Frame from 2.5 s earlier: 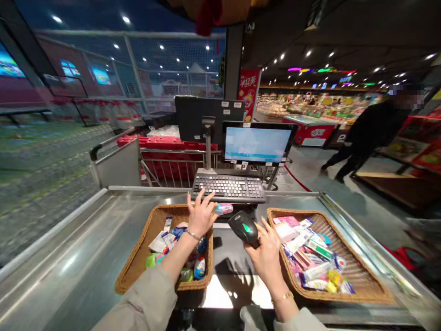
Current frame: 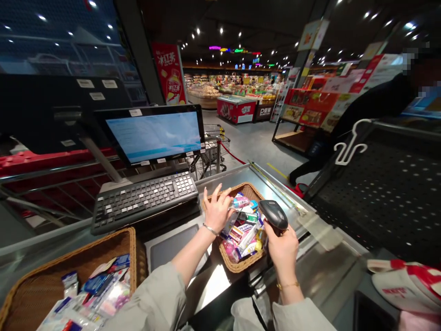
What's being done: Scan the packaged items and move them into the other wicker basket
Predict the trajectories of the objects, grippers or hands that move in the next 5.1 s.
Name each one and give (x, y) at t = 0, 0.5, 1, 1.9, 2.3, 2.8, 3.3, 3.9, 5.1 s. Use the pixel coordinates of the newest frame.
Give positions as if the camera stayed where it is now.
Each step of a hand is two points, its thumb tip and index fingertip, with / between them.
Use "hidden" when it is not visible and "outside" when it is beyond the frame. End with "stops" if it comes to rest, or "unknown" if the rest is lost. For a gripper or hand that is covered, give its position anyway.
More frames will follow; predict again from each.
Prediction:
black barcode scanner: (273, 214) hidden hidden (140, 263) (144, 257) (143, 252) (143, 249) (139, 251) (155, 254)
small pink and blue packet: (238, 202) (247, 208) stops
small white and yellow packet: hidden hidden hidden (98, 274) (98, 274) (102, 272) (93, 276) (87, 259) (116, 248)
left hand: (234, 209)/(234, 200) (217, 216)/(216, 203) (155, 258)/(153, 244) (95, 286)/(94, 274) (96, 280)/(96, 273) (105, 276)/(100, 278) (101, 280)/(94, 278) (94, 267)/(87, 255) (120, 256)/(116, 242)

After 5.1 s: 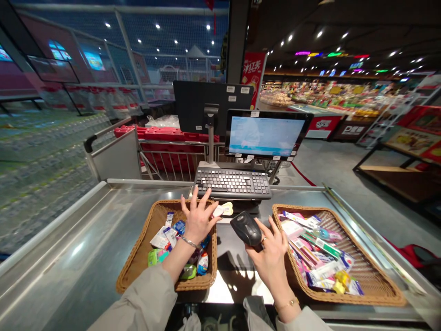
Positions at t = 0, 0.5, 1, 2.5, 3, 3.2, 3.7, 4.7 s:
black barcode scanner: (246, 229) (250, 231) (250, 232) (271, 232) (306, 240) (323, 245) (370, 261) (280, 227)
small white and yellow packet: (223, 210) (228, 211) (228, 211) (245, 210) (278, 215) (289, 218) (313, 232) hidden
left hand: (219, 216)/(218, 205) (224, 216)/(223, 205) (224, 216)/(223, 206) (239, 215)/(239, 204) (269, 218)/(269, 207) (279, 221)/(281, 210) (303, 234)/(308, 222) (229, 231)/(231, 217)
right hand: (251, 243)/(250, 236) (256, 244)/(253, 234) (256, 245)/(254, 233) (273, 246)/(274, 232) (301, 251)/(313, 239) (317, 256)/(326, 249) (360, 267)/(366, 266) (275, 238)/(279, 233)

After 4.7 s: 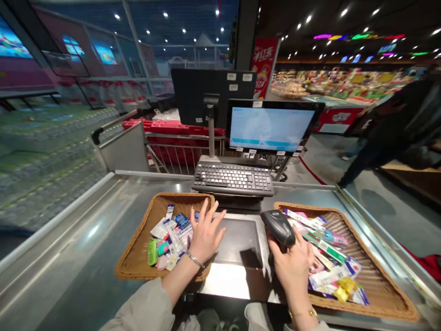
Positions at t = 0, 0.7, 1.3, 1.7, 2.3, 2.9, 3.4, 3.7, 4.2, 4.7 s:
black barcode scanner: (278, 227) (233, 226) (227, 223) (231, 224) (234, 227) (234, 228) (234, 228) (234, 229) (233, 227) (236, 231)
long white and blue toothbrush pack: hidden hidden hidden hidden (175, 247) (178, 245) (182, 244) (181, 244) (175, 227) (209, 213)
left hand: (223, 227)/(226, 213) (174, 230)/(175, 217) (167, 238)/(174, 226) (170, 240)/(174, 225) (163, 246)/(171, 229) (166, 242)/(166, 242) (168, 249)/(170, 242) (169, 248)/(170, 243) (165, 233)/(168, 228) (193, 221)/(195, 217)
right hand: (271, 238)/(276, 233) (229, 238)/(235, 236) (224, 234)/(228, 233) (227, 236)/(232, 233) (229, 240)/(235, 236) (230, 240)/(235, 237) (230, 241)/(235, 236) (230, 241)/(235, 236) (230, 241)/(234, 234) (237, 245)/(239, 233)

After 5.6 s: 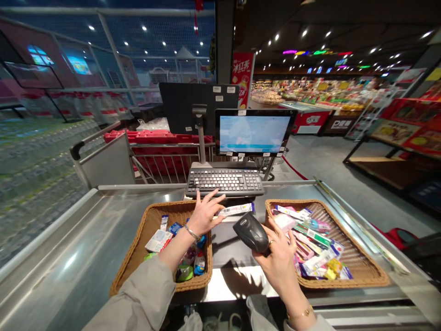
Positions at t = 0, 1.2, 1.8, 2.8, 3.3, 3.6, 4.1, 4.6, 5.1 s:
black barcode scanner: (252, 233) (253, 234) (272, 233) (354, 261) (386, 268) (365, 260) (280, 235) (234, 240) (221, 240)
long white and blue toothbrush pack: (236, 210) hidden (249, 210) (295, 230) (316, 236) (337, 267) stops
right hand: (259, 247)/(255, 236) (261, 248)/(257, 235) (275, 248)/(275, 235) (343, 266)/(352, 262) (369, 270)/(381, 275) (350, 262)/(358, 267) (274, 244)/(280, 238) (233, 253)/(237, 244) (220, 254)/(224, 244)

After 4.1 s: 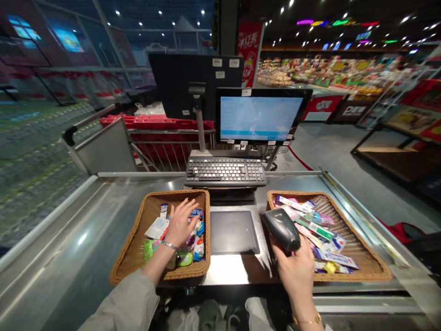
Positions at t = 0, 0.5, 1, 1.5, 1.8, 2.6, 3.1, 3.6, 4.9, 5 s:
black barcode scanner: (281, 230) (233, 232) (219, 233) (217, 233) (219, 234) (220, 233) (218, 236) (218, 237) (245, 235) (249, 236)
clear flat box with purple label: hidden (189, 241) (189, 241) (189, 241) (189, 241) (187, 227) (187, 237) (187, 239) (209, 211) (215, 209)
left hand: (198, 215)/(200, 205) (174, 238)/(181, 223) (180, 250)/(190, 229) (182, 249)/(193, 226) (183, 249)/(191, 227) (182, 233)/(180, 234) (181, 243)/(186, 222) (183, 245)/(190, 224) (204, 224)/(199, 204) (210, 223)/(205, 203)
right hand: (274, 240)/(281, 233) (230, 246)/(236, 237) (217, 247)/(222, 236) (215, 246)/(220, 236) (217, 247)/(222, 236) (218, 246)/(223, 235) (216, 249)/(221, 239) (216, 250)/(221, 240) (252, 250)/(250, 239) (257, 253)/(255, 241)

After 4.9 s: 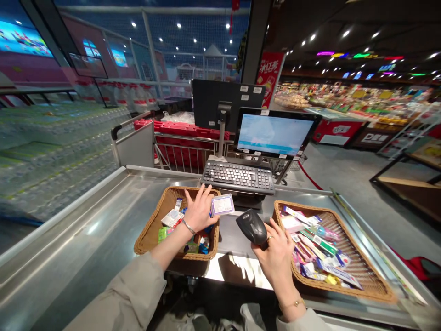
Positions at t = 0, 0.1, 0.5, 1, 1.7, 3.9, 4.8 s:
black barcode scanner: (252, 227) (256, 228) (269, 234) (273, 236) (274, 237) (393, 284) hidden
clear flat box with purple label: (223, 204) (228, 203) (242, 205) (248, 205) (250, 204) (336, 227) (360, 258)
left hand: (217, 215)/(215, 197) (222, 214)/(220, 197) (236, 216)/(234, 197) (240, 215)/(239, 196) (242, 213)/(241, 195) (321, 237)/(322, 210) (271, 230)/(274, 219)
right hand: (257, 240)/(257, 231) (261, 242)/(261, 233) (277, 250)/(274, 237) (281, 252)/(279, 242) (282, 253)/(280, 242) (373, 280)/(378, 292) unknown

